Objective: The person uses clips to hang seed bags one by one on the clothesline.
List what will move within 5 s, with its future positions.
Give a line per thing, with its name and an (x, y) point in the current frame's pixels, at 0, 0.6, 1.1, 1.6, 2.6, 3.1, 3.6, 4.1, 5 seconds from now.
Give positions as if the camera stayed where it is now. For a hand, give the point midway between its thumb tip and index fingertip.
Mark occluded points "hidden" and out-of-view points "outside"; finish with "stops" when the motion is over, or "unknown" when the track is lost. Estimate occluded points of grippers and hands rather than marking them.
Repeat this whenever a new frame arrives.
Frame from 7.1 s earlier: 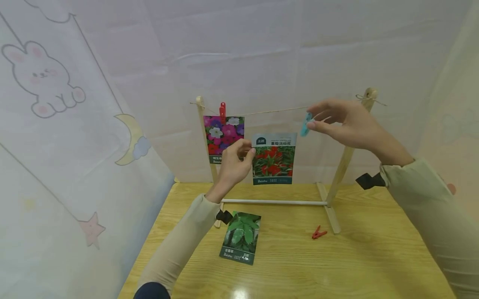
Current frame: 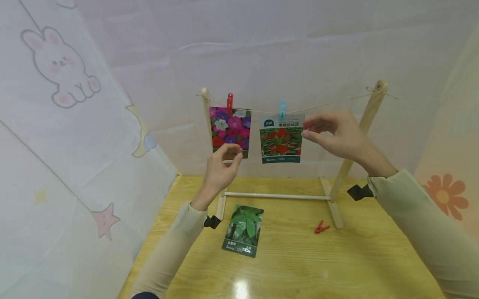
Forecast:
left hand: (246, 152) (241, 166) (240, 177) (239, 189) (242, 202) (242, 211) (243, 219) stops
right hand: (309, 130) (320, 157) (324, 174) (325, 186) (324, 204) (326, 214) (325, 221) (327, 227) (330, 230)

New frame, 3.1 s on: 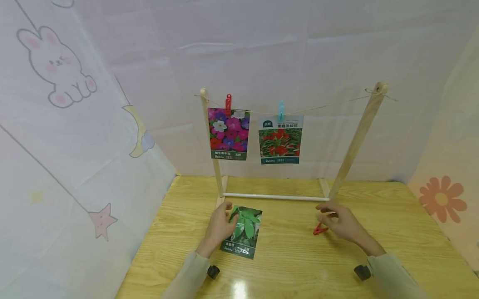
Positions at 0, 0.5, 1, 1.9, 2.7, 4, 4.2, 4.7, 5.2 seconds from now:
green leaf seed packet: (242, 232) (242, 231) (242, 232) (241, 231) (242, 231) (255, 233) (256, 231) (259, 229) (265, 222)
red clothespin: (320, 229) (318, 228) (319, 229) (317, 229) (316, 223) (316, 222) (317, 220) (318, 220) (323, 215)
left hand: (240, 211) (241, 218) (241, 223) (240, 219) (234, 218) (246, 222) (247, 222) (250, 220) (256, 214)
right hand: (323, 215) (323, 221) (325, 228) (327, 231) (325, 227) (323, 222) (324, 221) (325, 219) (331, 216)

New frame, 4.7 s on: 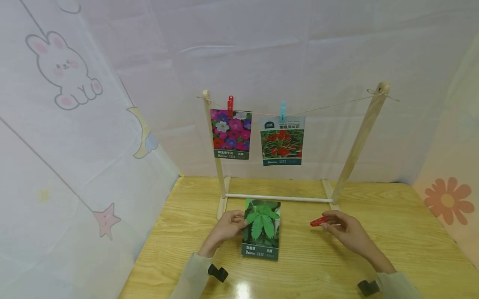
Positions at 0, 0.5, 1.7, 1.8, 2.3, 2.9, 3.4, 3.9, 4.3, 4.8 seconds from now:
green leaf seed packet: (261, 229) (266, 223) (277, 215) (278, 215) (284, 211) (291, 206) (295, 204) (301, 200) (302, 195) (305, 190)
red clothespin: (320, 221) (325, 217) (337, 208) (337, 207) (340, 202) (343, 198) (349, 191) (351, 183) (354, 177) (356, 172)
left hand: (252, 221) (258, 215) (267, 207) (268, 207) (273, 203) (280, 199) (283, 196) (289, 191) (289, 187) (292, 182)
right hand: (328, 221) (333, 218) (346, 209) (346, 208) (350, 204) (355, 198) (361, 192) (364, 182) (366, 176) (369, 170)

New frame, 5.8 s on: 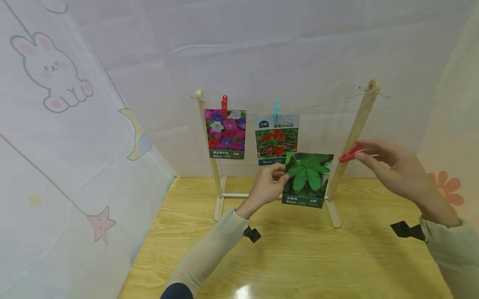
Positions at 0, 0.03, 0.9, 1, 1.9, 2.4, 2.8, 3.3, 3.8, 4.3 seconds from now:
green leaf seed packet: (307, 180) (307, 179) (310, 172) (310, 172) (319, 164) (322, 155) (324, 150) (328, 146) (330, 142) (334, 136)
red clothespin: (350, 154) (349, 154) (354, 140) (355, 138) (355, 117) (354, 111) (351, 107) (350, 98) (351, 92) (349, 88)
left hand: (294, 172) (294, 172) (296, 165) (297, 165) (306, 158) (309, 151) (310, 146) (314, 141) (316, 137) (319, 132)
right hand: (364, 153) (364, 152) (368, 137) (368, 135) (370, 110) (369, 103) (366, 98) (363, 88) (365, 80) (359, 77)

